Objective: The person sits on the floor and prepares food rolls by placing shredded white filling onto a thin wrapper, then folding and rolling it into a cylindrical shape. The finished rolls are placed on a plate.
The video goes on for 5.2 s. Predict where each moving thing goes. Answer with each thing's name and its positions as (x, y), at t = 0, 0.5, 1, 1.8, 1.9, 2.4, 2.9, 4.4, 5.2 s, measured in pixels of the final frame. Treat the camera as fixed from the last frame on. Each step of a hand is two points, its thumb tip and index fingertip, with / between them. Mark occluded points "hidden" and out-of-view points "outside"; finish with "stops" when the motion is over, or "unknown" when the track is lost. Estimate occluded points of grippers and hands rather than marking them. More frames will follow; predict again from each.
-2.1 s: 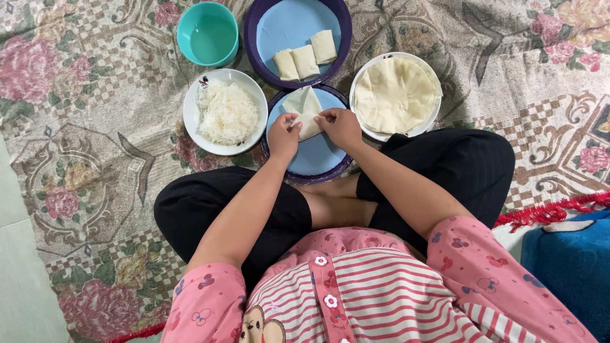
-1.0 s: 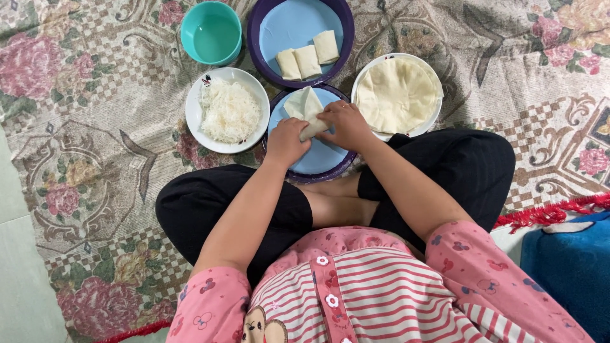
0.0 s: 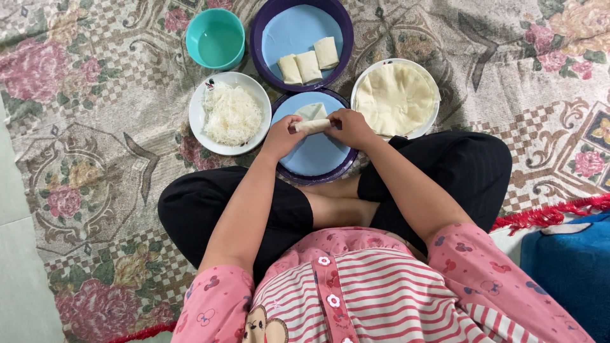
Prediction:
filled spring roll: (313, 121) (310, 119) (310, 120) (312, 124) (311, 127) (319, 129) (321, 130) (305, 59) (304, 65)
left hand: (303, 133)/(301, 121) (300, 127)/(296, 119) (302, 126)/(292, 117) (309, 132)/(292, 119) (314, 134)/(300, 121) (316, 125)/(314, 126) (316, 127)/(309, 121) (306, 70)/(296, 61) (300, 75)/(294, 62)
right hand: (325, 130)/(326, 123) (325, 122)/(328, 117) (324, 121)/(329, 111) (323, 124)/(321, 111) (323, 127)/(320, 112) (315, 115)/(315, 112) (317, 116)/(317, 110) (310, 70)/(313, 53) (313, 78)/(309, 61)

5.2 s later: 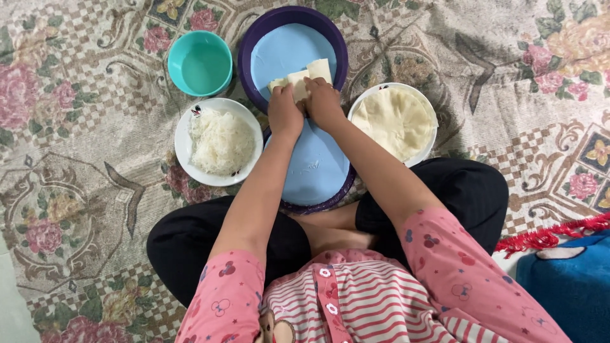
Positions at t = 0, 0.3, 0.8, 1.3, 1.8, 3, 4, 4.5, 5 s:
thin round wrapper: (396, 122) (396, 122) (395, 126) (397, 130) (394, 128) (308, 147) stops
left hand: (297, 99)/(289, 84) (346, 130)/(345, 119) (373, 164)/(365, 154) (377, 160)/(369, 153) (383, 154)/(381, 150) (274, 163)/(278, 148) (310, 184)/(294, 140) (312, 184)/(291, 140) (318, 200)/(298, 155)
right hand: (309, 98)/(305, 79) (351, 128)/(350, 119) (384, 167)/(383, 152) (378, 170)/(387, 159) (389, 155)/(396, 154) (299, 188)/(304, 176) (302, 177)/(307, 140) (301, 177)/(307, 140) (301, 183)/(301, 151)

